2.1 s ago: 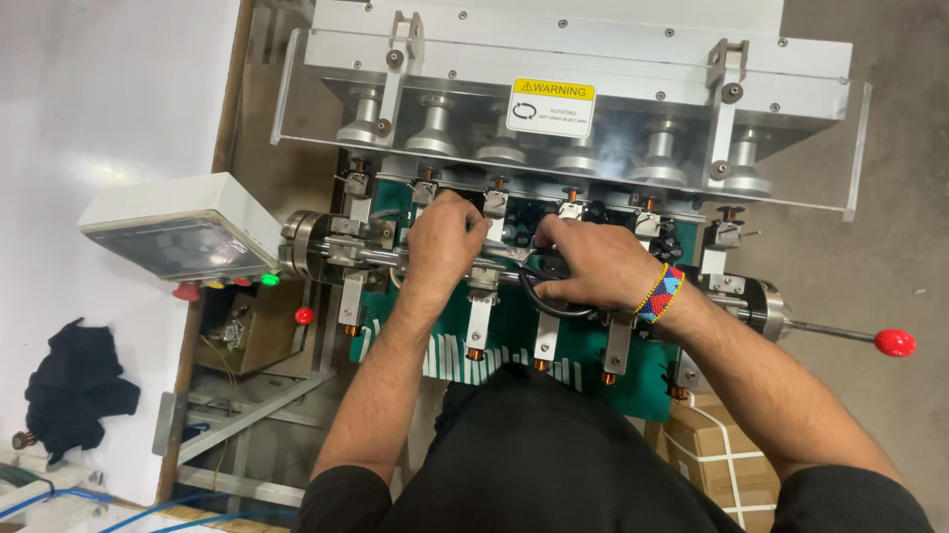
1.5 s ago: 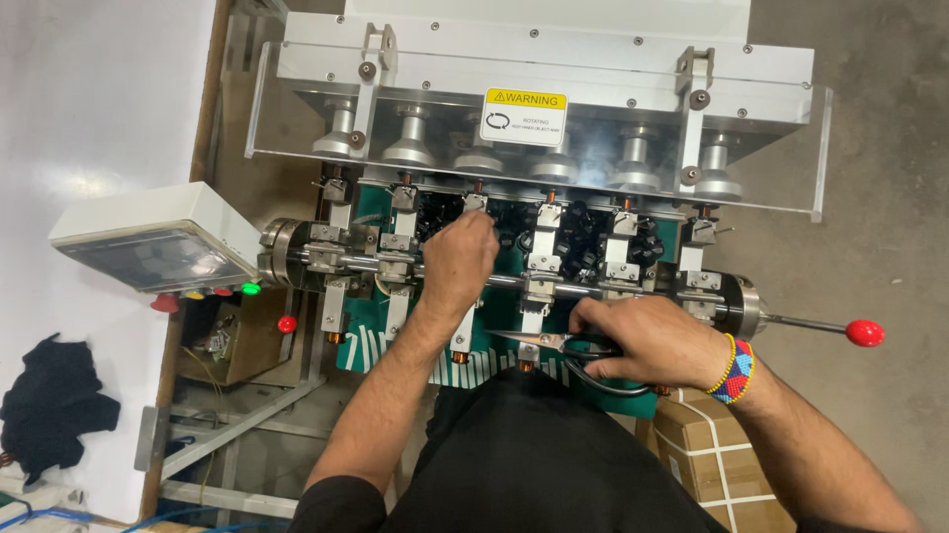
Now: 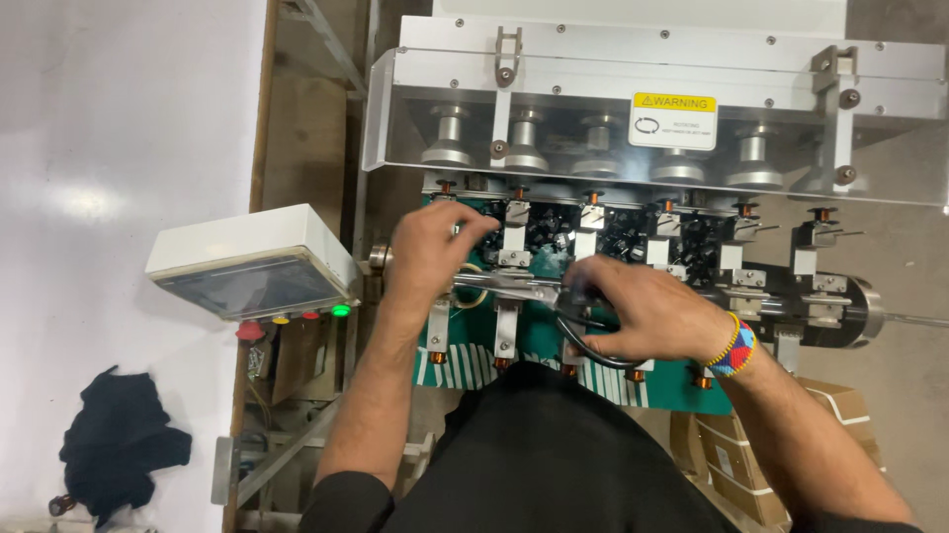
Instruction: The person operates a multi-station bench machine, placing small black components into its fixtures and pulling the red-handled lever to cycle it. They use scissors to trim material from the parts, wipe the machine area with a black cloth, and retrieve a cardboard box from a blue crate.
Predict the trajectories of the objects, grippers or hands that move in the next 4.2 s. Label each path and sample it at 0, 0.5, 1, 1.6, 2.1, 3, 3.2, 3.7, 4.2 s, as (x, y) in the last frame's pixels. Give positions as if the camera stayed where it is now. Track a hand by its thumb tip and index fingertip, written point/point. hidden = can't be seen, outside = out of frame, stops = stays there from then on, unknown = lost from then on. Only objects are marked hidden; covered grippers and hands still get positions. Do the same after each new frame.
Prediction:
black-handled scissors: (569, 305) (472, 270) (535, 405) hidden hidden hidden hidden hidden hidden
left hand: (487, 223)/(481, 219) (412, 199)/(404, 202) (422, 216)/(418, 218) (459, 235)/(446, 232) (683, 326)/(716, 313) (572, 189)/(565, 192) (568, 184)/(561, 187) (744, 363)/(774, 353) (660, 375)/(645, 377)
right hand: (580, 344)/(572, 279) (481, 290)/(484, 248) (548, 426)/(539, 392) (650, 305)/(663, 282) (624, 367)/(623, 353) (685, 431)/(685, 421) (692, 432)/(692, 423) (683, 429)/(680, 418) (714, 414)/(705, 398)

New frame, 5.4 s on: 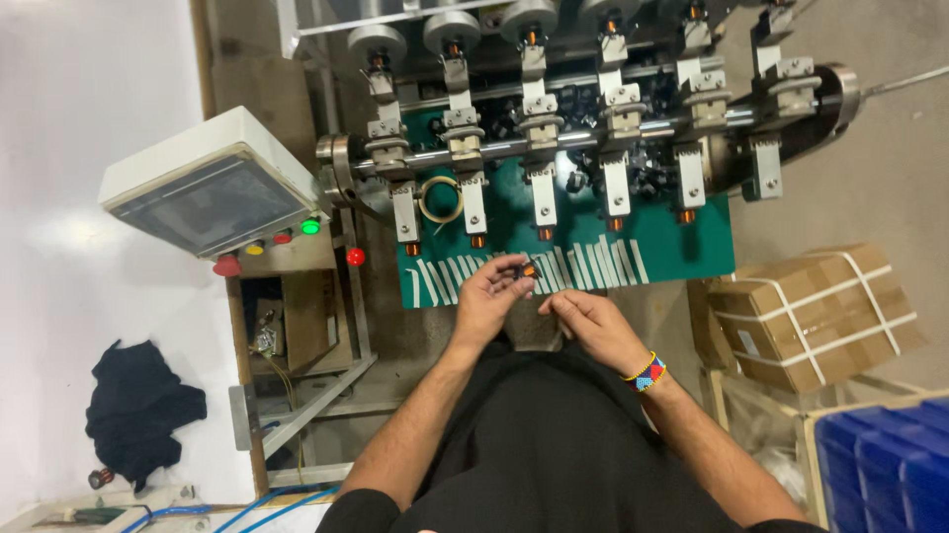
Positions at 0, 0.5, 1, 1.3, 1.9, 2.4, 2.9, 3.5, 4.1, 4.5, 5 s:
black bobbin with copper coil: (528, 271) (565, 283) (587, 270) (612, 302) (628, 296) (562, 304) (549, 317) (614, 302) (656, 288) (685, 278) (722, 265)
black bobbin with copper coil: (687, 216) (687, 216) (687, 216) (687, 216) (687, 216) (687, 216) (687, 216) (687, 216) (687, 216) (685, 242) (618, 322)
white tape strip: (639, 261) (639, 261) (639, 261) (648, 265) (617, 288) (572, 310) (557, 315) hidden hidden hidden hidden
left hand: (527, 282)/(524, 259) (561, 300)/(561, 274) (568, 283)/(560, 261) (592, 318)/(582, 295) (604, 307)/(610, 276) (537, 300)/(547, 290) (544, 330)/(549, 274) (606, 308)/(590, 280) (643, 254)/(641, 248) (652, 256)/(654, 247) (605, 335)/(617, 302)
right hand: (560, 304)/(547, 320) (577, 307)/(575, 313) (636, 259)/(641, 240) (630, 241)/(625, 235) (616, 298)/(613, 265) (582, 308)/(579, 303) (572, 311)/(568, 299) (612, 310)/(608, 296) (681, 257)/(681, 233) (669, 215)/(643, 224) (607, 298)/(617, 332)

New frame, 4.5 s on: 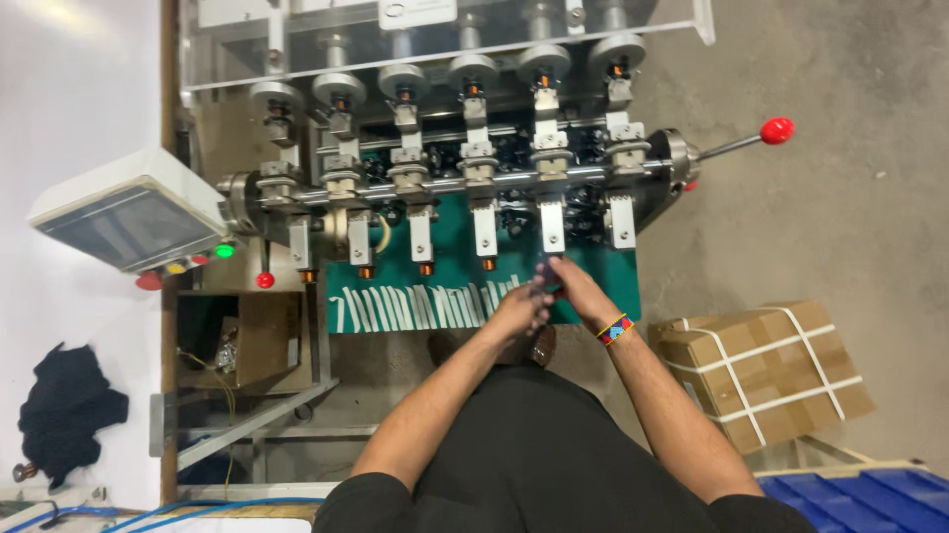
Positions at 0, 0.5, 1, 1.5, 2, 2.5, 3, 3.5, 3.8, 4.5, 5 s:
black bobbin with copper coil: (544, 301) (578, 289) stops
black bobbin with copper coil: (549, 272) (469, 340) (420, 306) (458, 309) (472, 329) (480, 342) (453, 325) (438, 324) (437, 329) (476, 330) (568, 289)
white tape strip: (537, 303) (537, 303) (537, 303) (537, 303) (537, 303) (534, 307) (475, 347) (455, 338) (455, 337) (491, 330) hidden
left hand: (552, 288)/(556, 279) (465, 355)/(477, 324) (426, 319)/(434, 296) (464, 322)/(466, 297) (470, 341)/(465, 321) (480, 356)/(476, 333) (462, 342)/(464, 307) (438, 330)/(450, 310) (433, 326)/(451, 320) (492, 344)/(486, 305) (503, 286)/(486, 278)
right hand: (551, 248)/(535, 256) (492, 323)/(498, 357) (454, 347)/(454, 357) (455, 345)/(457, 354) (561, 311)/(564, 309) (530, 277)/(528, 274) (470, 325)/(473, 308) (462, 348)/(465, 344) (457, 328)/(454, 322) (494, 347)/(493, 321) (557, 289)/(561, 273)

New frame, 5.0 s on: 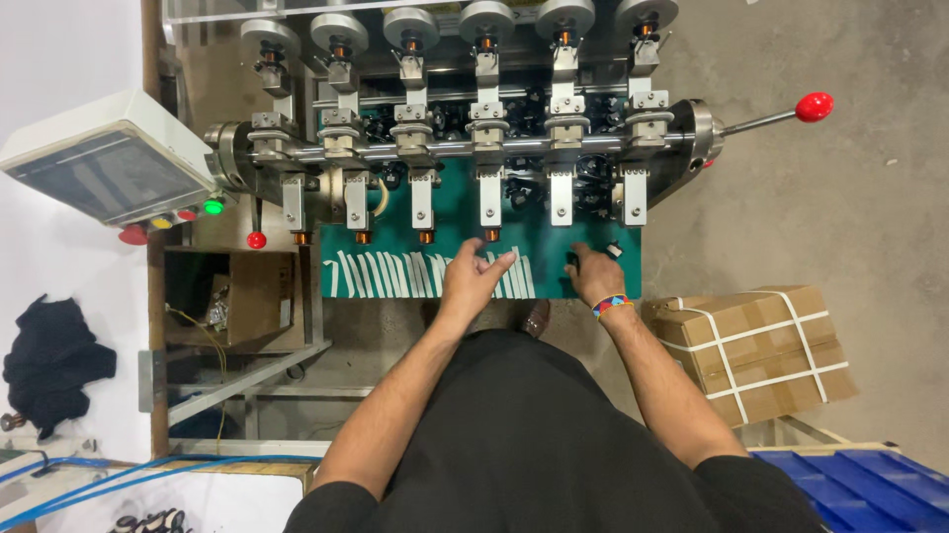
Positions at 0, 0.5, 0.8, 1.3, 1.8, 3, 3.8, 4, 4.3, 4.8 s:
black bobbin with copper coil: (574, 261) (593, 237) stops
black bobbin with copper coil: (491, 234) (488, 253) (449, 307) (447, 307) (461, 309) (457, 285) (448, 296) (446, 295) (468, 296) (486, 292)
white tape strip: (528, 275) (528, 275) (528, 275) (528, 275) (528, 275) (474, 318) (457, 302) (454, 307) (476, 296) hidden
left hand: (507, 254)/(489, 245) (479, 299)/(480, 276) (446, 326)/(458, 292) (446, 317)/(462, 293) (459, 317)/(468, 296) (461, 300)/(458, 261) (431, 298)/(451, 287) (434, 296)/(456, 289) (461, 317)/(470, 259) (501, 292)/(484, 275)
right hand: (561, 260)/(567, 243) (496, 240)/(485, 262) (471, 289)/(478, 322) (472, 297)/(470, 308) (482, 293)/(483, 299) (466, 296)/(464, 280) (459, 302)/(457, 293) (458, 296)/(457, 287) (486, 291)/(484, 285) (515, 298)/(514, 289)

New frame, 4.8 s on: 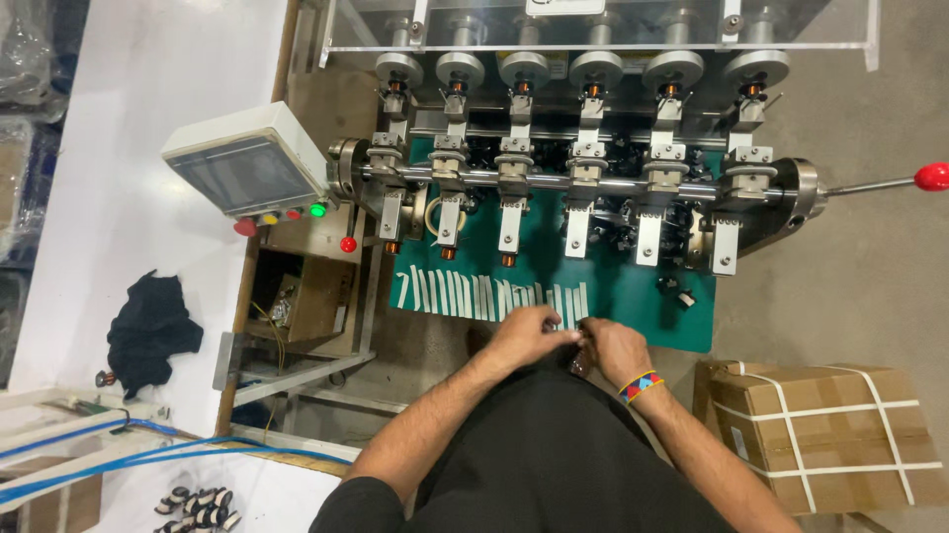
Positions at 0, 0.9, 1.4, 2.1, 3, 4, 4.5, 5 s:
black bobbin with copper coil: (553, 324) (646, 291) stops
black bobbin with copper coil: (509, 259) (505, 270) (501, 326) (535, 305) (512, 329) (521, 316) (534, 322) (557, 341)
white tape strip: (583, 301) (583, 301) (583, 301) (583, 301) (587, 312) (530, 322) (543, 319) hidden
left hand: (569, 326)/(553, 308) (522, 299)/(531, 300) (493, 340)/(509, 311) (532, 319)/(536, 294) (515, 341)/(513, 319) (502, 312)/(520, 305) (527, 340)/(541, 294) (558, 328)/(560, 342)
right hand: (582, 334)/(582, 325) (508, 253)/(497, 260) (525, 312)/(522, 345) (547, 325)/(550, 332) (577, 290)/(582, 287) (536, 324)/(539, 320) (549, 322)/(551, 311) (563, 354)/(561, 327)

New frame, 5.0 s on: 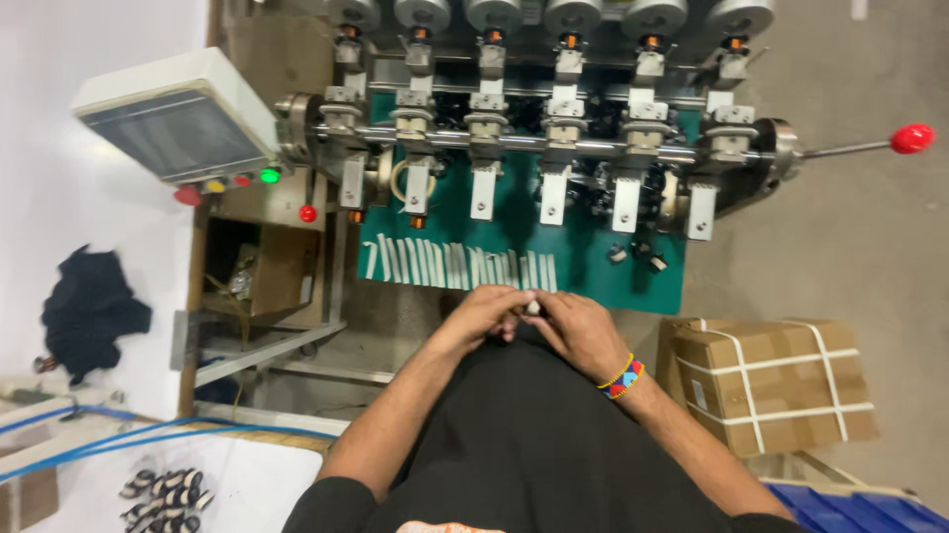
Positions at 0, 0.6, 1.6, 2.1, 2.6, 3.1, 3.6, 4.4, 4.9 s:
black bobbin with copper coil: (529, 308) (599, 257) stops
black bobbin with copper coil: (417, 222) (417, 222) (446, 282) (474, 300) (495, 267) (482, 281) (466, 276) (455, 283) (485, 285)
white tape strip: (552, 272) (552, 272) (552, 272) (552, 272) (552, 272) (552, 272) (498, 305) (487, 286) hidden
left hand: (530, 294)/(532, 308) (403, 195)/(400, 189) (447, 298)/(459, 271) (469, 307)/(478, 291) (498, 280)/(495, 260) (490, 295)/(486, 271) (476, 285)/(481, 256) (455, 312)/(475, 258) (500, 285)/(505, 278)
right hand: (536, 321)/(534, 295) (548, 270)/(554, 263) (479, 264)/(470, 305) (500, 290)/(502, 294) (521, 300)/(517, 304) (524, 280)/(525, 277) (495, 297)/(503, 283) (488, 286)/(492, 277) (493, 304)/(496, 275)

